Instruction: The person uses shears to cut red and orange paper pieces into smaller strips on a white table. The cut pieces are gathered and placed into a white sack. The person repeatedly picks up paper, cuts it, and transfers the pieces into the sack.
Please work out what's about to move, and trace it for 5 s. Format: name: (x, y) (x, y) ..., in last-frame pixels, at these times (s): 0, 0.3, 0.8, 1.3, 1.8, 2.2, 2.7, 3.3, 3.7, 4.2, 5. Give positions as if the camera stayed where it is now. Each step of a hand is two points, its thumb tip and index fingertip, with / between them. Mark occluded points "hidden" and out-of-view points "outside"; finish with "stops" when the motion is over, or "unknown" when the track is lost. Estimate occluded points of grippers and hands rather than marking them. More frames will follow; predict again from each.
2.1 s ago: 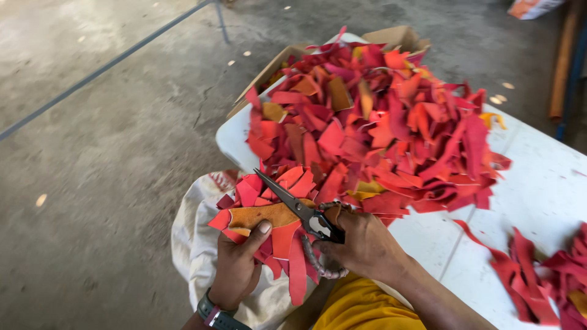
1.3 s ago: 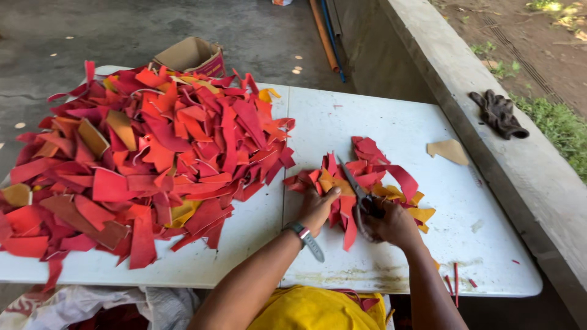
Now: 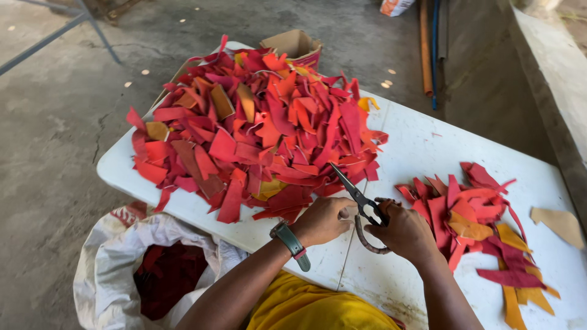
black shears with wrapped handles: (363, 204) (372, 198) (363, 197) (368, 189) (362, 190) stops
white woven sack: (156, 270) (156, 270) (156, 270) (165, 266) (160, 270) (155, 271) (155, 271) (159, 270) (156, 274) (156, 281) (181, 291)
handful of red and brown scraps: hidden hidden hidden hidden hidden hidden hidden hidden hidden (147, 281) (134, 270)
left hand: (354, 226)/(356, 207) (335, 213)/(337, 194) (288, 216)/(287, 201) (135, 244)/(126, 221) (158, 237)/(161, 237) (161, 262)/(141, 260) (152, 280)/(125, 270) (125, 274)/(113, 275) (120, 272)/(120, 269) (145, 271)/(150, 266) (120, 264)/(138, 241)
right hand: (367, 229)/(382, 219) (377, 220)/(386, 206) (367, 216)/(376, 201) (378, 211)/(386, 194) (216, 253)/(198, 227) (200, 271)/(174, 269) (201, 275)/(170, 261) (202, 287)/(182, 275) (196, 285)/(166, 275) (190, 298)/(181, 268) (153, 290)/(153, 219)

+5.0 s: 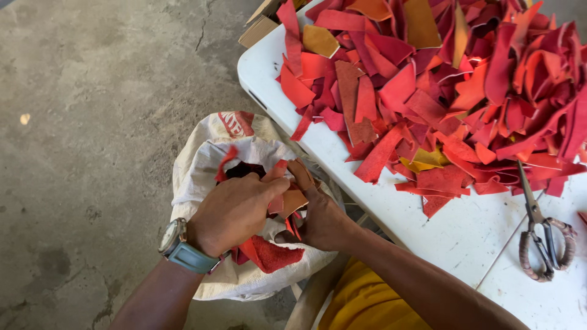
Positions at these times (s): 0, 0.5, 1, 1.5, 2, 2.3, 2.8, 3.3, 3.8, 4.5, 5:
white woven sack: (248, 209) (248, 209) (248, 209) (248, 209) (248, 209) (248, 209) (248, 209) (249, 206) (243, 200) (232, 205) (231, 210)
handful of red and brown scraps: (271, 215) (409, 266) outside outside hidden hidden hidden hidden hidden hidden hidden
left hand: (263, 206)/(285, 186) (420, 239)/(450, 205) outside outside outside (317, 207)/(317, 204) (267, 194)/(248, 174) (255, 206)/(244, 188) (252, 171)/(237, 171) (257, 167)/(245, 165) (252, 167)/(242, 164)
right hand: (280, 241)/(296, 160) (402, 278)/(468, 164) outside outside outside (454, 278)/(449, 243) (294, 243)/(288, 224) (315, 250)/(291, 228) (307, 217)/(287, 191) (301, 222)/(287, 199) (311, 224)/(310, 215)

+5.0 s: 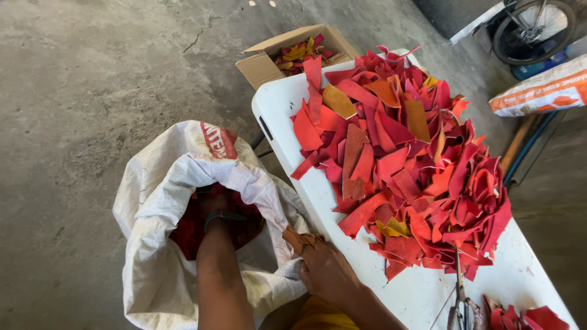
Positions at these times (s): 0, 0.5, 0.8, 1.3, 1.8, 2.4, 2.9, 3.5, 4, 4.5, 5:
white woven sack: (211, 227) (224, 234) (252, 238) (252, 238) (252, 238) (252, 238) (252, 238) (252, 238) (255, 250) (227, 228) (234, 263)
handful of crimson and red scraps: hidden (226, 218) (247, 224) (303, 245) (389, 265) outside outside outside hidden hidden hidden
left hand: (232, 186)/(218, 179) (227, 208)/(223, 193) (248, 230)/(248, 209) (304, 263)/(303, 222) (386, 291)/(389, 247) outside outside outside (290, 210)/(285, 213) (231, 148)/(246, 155) (257, 179)/(257, 185)
right hand: (304, 263)/(304, 253) (301, 273)/(290, 229) (287, 299)/(294, 216) (302, 289)/(337, 211) (394, 291)/(448, 241) outside outside outside (432, 315)/(439, 287) (310, 272)/(323, 224) (319, 272)/(333, 222)

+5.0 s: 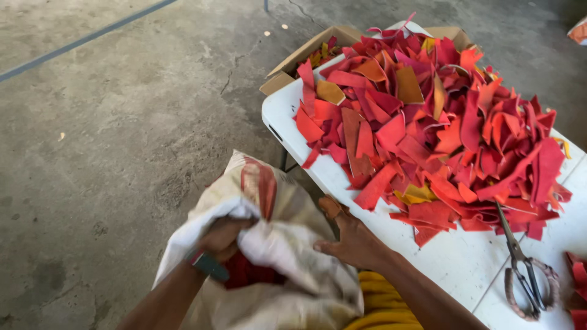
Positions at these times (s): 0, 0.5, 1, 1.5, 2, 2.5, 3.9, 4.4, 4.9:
white woven sack: (261, 257) (274, 235) (274, 230) (275, 225) (271, 226) (272, 227) (275, 228) (277, 228) (286, 233)
left hand: (260, 180)/(267, 186) (292, 172)/(290, 169) (294, 230)/(285, 201) (295, 214)/(277, 198) (287, 215)/(267, 197) (301, 221)/(284, 209) (324, 236)/(304, 202) (332, 240)/(317, 219) (312, 230)/(308, 230)
right hand: (316, 246)/(321, 199) (305, 235)/(303, 204) (325, 249)/(317, 207) (320, 258)/(316, 216) (321, 259)/(320, 220) (319, 258)/(318, 217) (319, 260)/(316, 218) (326, 262)/(332, 240) (329, 263)/(326, 219)

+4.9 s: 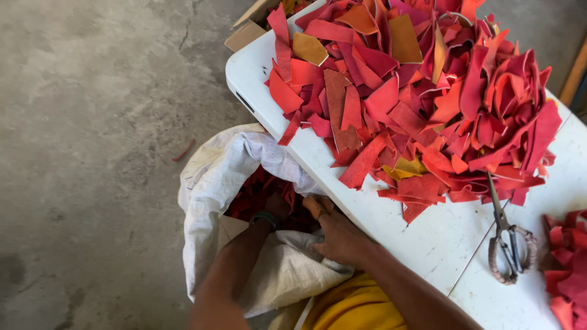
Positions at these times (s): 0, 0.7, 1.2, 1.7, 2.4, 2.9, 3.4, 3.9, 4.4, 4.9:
white woven sack: (261, 218) (275, 249) (275, 249) (275, 249) (275, 249) (275, 249) (253, 236) (246, 216) (247, 215) (249, 211)
handful of red scraps: (278, 197) (316, 246) (393, 303) outside outside hidden hidden hidden hidden hidden
left hand: (289, 201)/(285, 201) (313, 254)/(325, 235) (380, 294)/(395, 268) outside outside (378, 268)/(376, 253) (263, 210)/(258, 197) (275, 214)/(260, 189) (280, 200)/(261, 173) (294, 209)/(275, 187)
right hand: (311, 247)/(306, 199) (323, 264)/(333, 202) outside/(441, 254) unknown

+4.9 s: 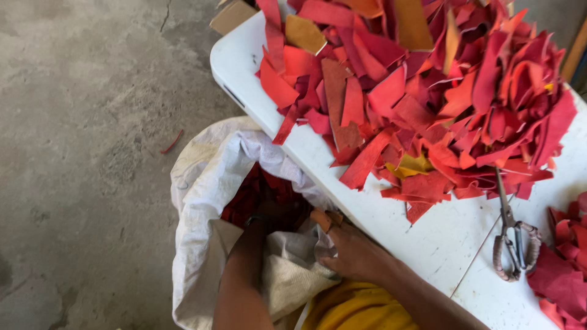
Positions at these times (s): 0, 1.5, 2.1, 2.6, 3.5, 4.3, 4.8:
black shears with wrapped handles: (508, 220) (508, 220) (508, 220) (508, 220) (499, 228) (572, 291) outside
handful of red scraps: (273, 202) (340, 259) outside outside hidden hidden hidden
left hand: (299, 209)/(277, 184) (333, 281)/(333, 221) outside outside outside/(586, 316) outside outside
right hand: (321, 260)/(317, 214) (346, 328)/(383, 230) outside outside (576, 307)/outside outside outside

